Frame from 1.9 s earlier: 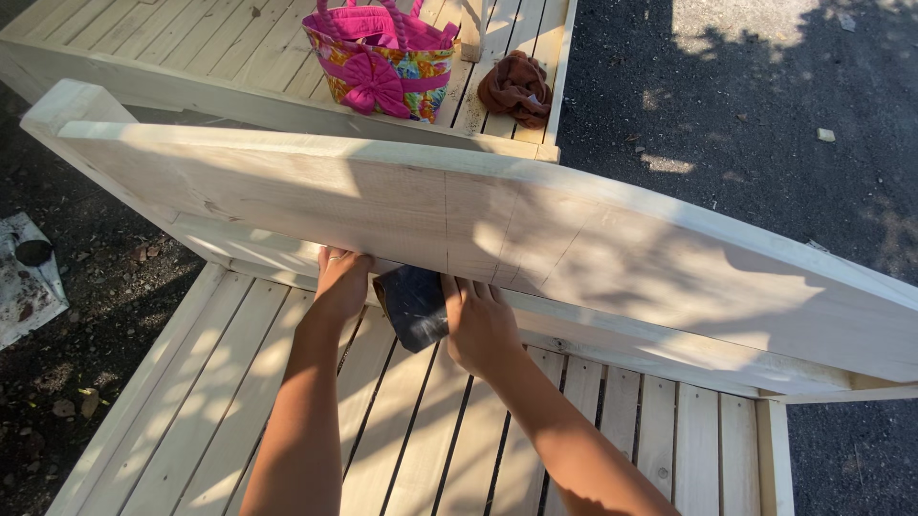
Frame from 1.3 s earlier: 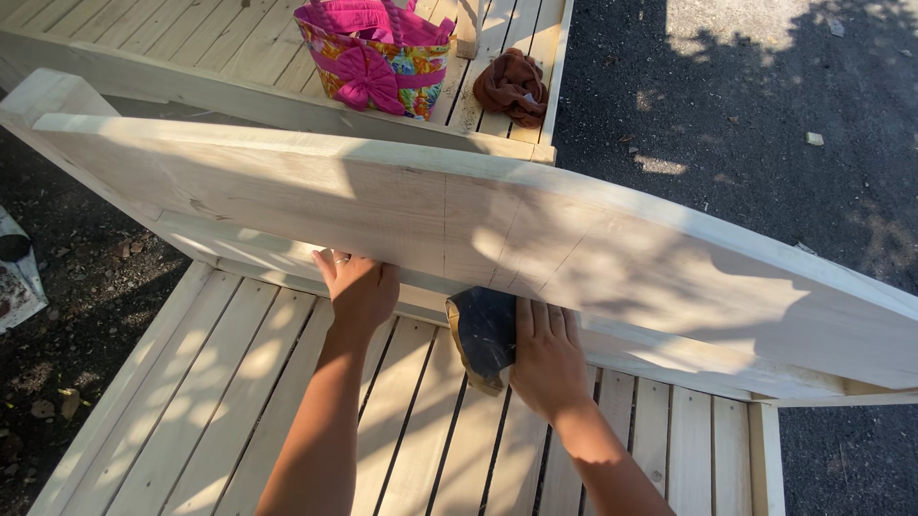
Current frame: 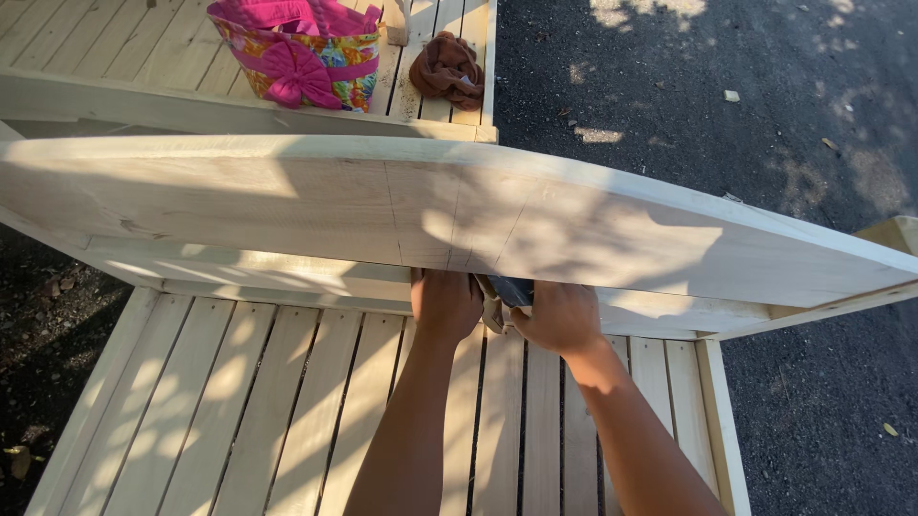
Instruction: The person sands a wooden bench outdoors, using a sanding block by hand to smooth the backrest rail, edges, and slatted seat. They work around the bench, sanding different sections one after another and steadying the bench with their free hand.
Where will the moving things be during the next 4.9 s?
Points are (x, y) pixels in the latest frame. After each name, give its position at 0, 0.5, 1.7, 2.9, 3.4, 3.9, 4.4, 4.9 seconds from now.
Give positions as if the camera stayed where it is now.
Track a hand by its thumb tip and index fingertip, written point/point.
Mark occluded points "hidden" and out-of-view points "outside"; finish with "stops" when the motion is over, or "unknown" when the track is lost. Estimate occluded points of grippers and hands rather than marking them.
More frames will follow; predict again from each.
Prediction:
black sandpaper sheet: (511, 292) (503, 280) (590, 279) (484, 271) (468, 262) (552, 288) (559, 313) (591, 306)
left hand: (474, 275)/(464, 257) (468, 267)/(455, 256) (417, 242)/(407, 228) (427, 247)/(418, 235) (425, 246)/(420, 233) (473, 258)/(468, 253) (541, 302)/(541, 307) (569, 296)/(581, 302)
right hand: (524, 311)/(534, 279) (516, 304)/(524, 282) (582, 289)/(595, 258) (501, 286)/(503, 249) (504, 286)/(494, 252) (587, 319)/(573, 274) (591, 316)/(599, 293) (546, 368)/(587, 280)

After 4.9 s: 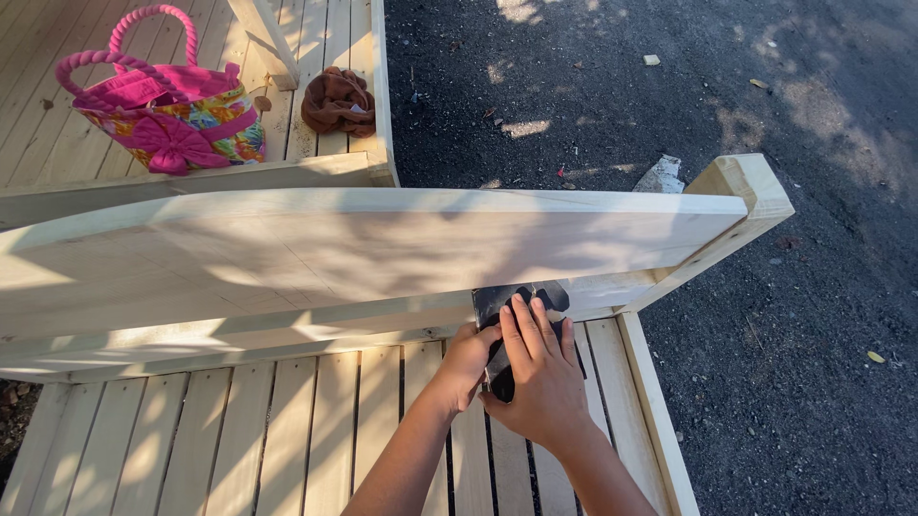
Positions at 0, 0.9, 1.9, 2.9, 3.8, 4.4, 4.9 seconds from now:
black sandpaper sheet: (519, 333) (577, 317) (545, 334) (528, 327) (573, 337) (551, 322) (539, 335)
left hand: (499, 326)/(516, 327) (496, 327)/(479, 282) (463, 334)/(461, 297) (466, 332)/(460, 302) (466, 335)/(464, 300) (468, 334)/(470, 293) (473, 333)/(473, 290)
right hand: (483, 404)/(506, 311) (558, 346)/(552, 294) (496, 330)/(496, 298) (503, 348)/(499, 311) (524, 325)/(525, 294) (502, 333)/(503, 309) (493, 348)/(491, 312)

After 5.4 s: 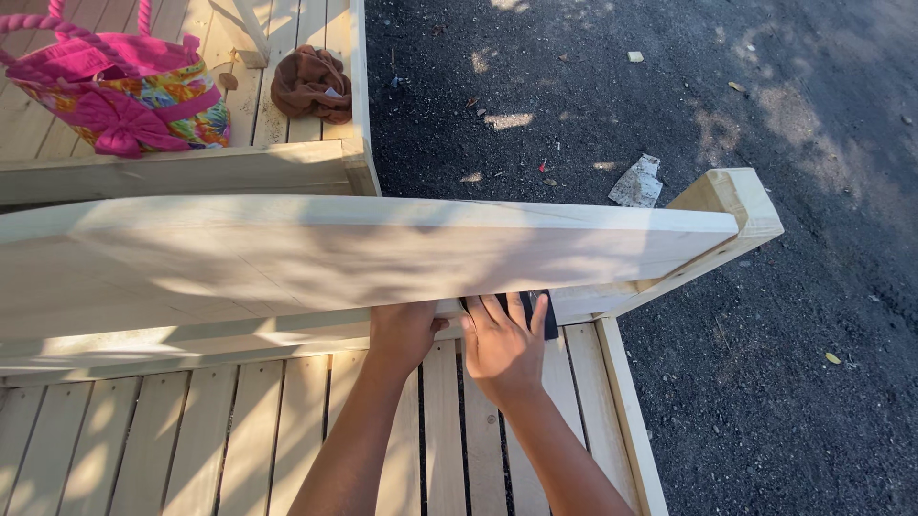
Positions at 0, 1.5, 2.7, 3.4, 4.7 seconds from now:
black sandpaper sheet: (514, 311) (563, 311) (567, 300) (572, 298) (566, 289)
left hand: (443, 324)/(442, 282) (453, 315)/(451, 277) (451, 313)/(445, 276) (530, 301)/(514, 266) (526, 298)/(505, 257)
right hand: (472, 321)/(474, 298) (526, 307)/(530, 280) (584, 305)/(586, 262) (587, 309)/(599, 265) (604, 299)/(592, 268)

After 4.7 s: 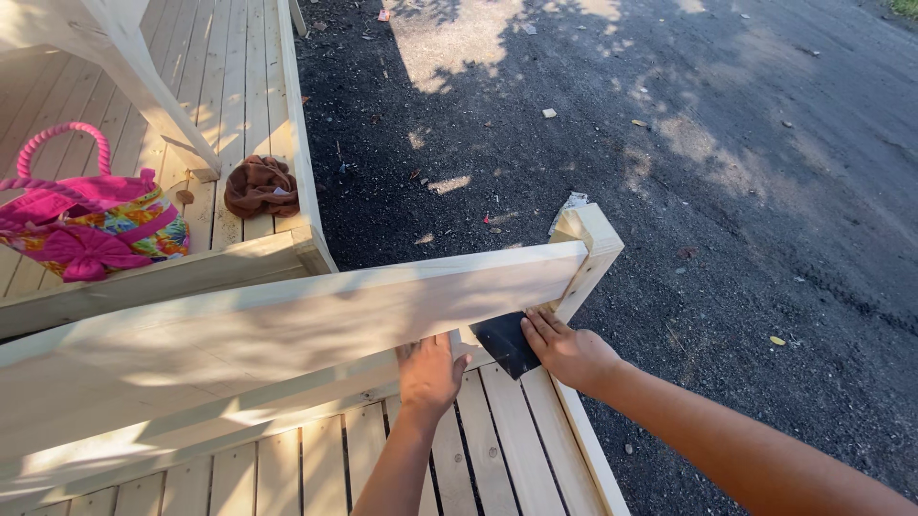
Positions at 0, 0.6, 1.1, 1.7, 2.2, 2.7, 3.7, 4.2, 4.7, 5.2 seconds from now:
black sandpaper sheet: (509, 341) (465, 342) (474, 350) (484, 336) (484, 350) (485, 337) (492, 327) (483, 341) (478, 334) (482, 329)
left hand: (470, 359)/(443, 320) (468, 376)/(459, 330) (487, 360)/(494, 318) (507, 343)/(494, 324) (515, 357)/(506, 320) (506, 357)/(500, 347) (509, 353)/(504, 340) (512, 346)/(502, 306) (497, 350)/(488, 326) (499, 348)/(489, 326)
right hand: (548, 344)/(529, 314) (551, 336)/(570, 308) (512, 325)/(512, 290) (509, 331)/(505, 303) (512, 331)/(510, 297) (512, 331)/(508, 299) (546, 307)/(524, 286) stops

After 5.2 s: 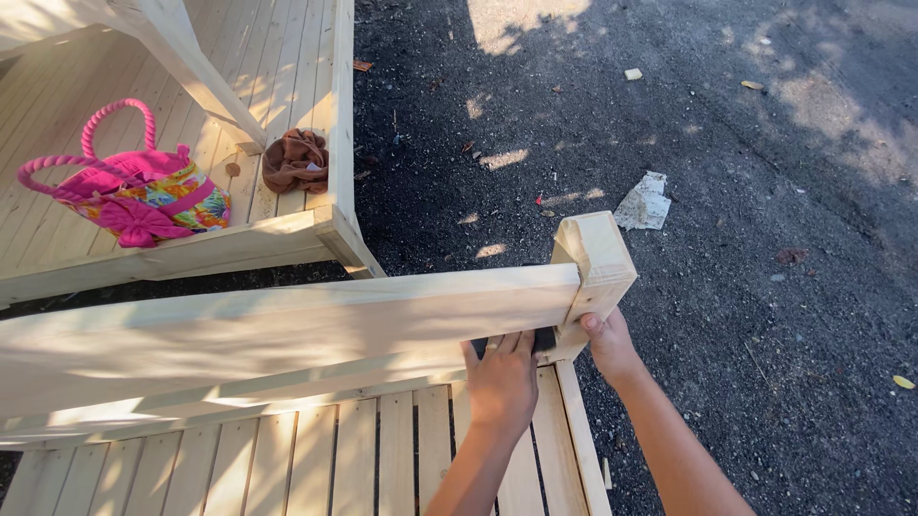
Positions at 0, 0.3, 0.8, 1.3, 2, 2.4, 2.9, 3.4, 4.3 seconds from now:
black sandpaper sheet: (514, 341) (510, 333) (492, 346) (487, 347) (505, 342) (526, 344) (492, 347) (510, 332) (520, 352)
left hand: (530, 367)/(524, 337) (532, 356)/(526, 350) (519, 352)/(509, 314) (512, 350)/(506, 320) (518, 362)/(518, 320) (535, 369)/(541, 326) (518, 371)/(512, 322) (531, 349)/(528, 331) (550, 364)/(547, 316)

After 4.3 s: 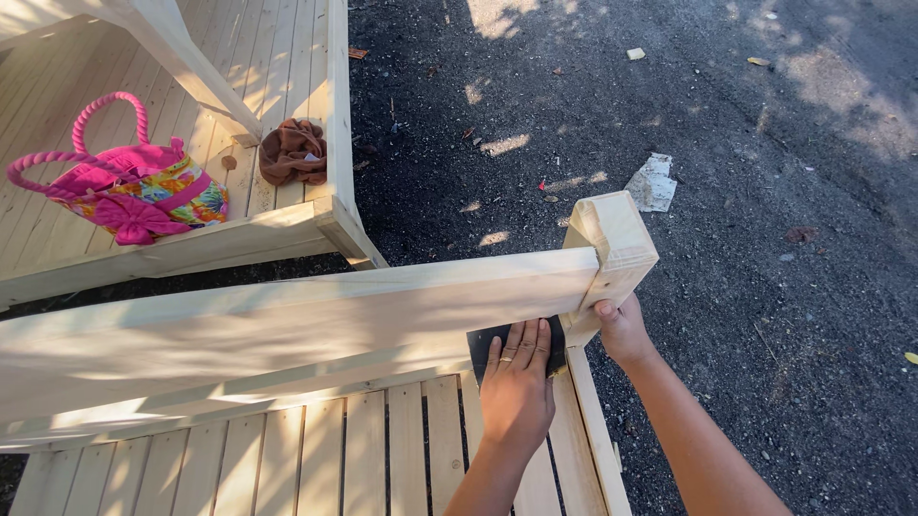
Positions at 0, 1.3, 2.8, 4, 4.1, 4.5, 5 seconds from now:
black sandpaper sheet: (516, 348) (484, 339) (355, 375) (489, 332) (482, 348) (477, 355) (473, 342)
left hand: (549, 360)/(544, 310) (510, 355)/(512, 316) (399, 398)/(393, 349) (516, 340)/(513, 307) (513, 353)/(513, 308) (507, 360)/(506, 314) (502, 351)/(500, 318)

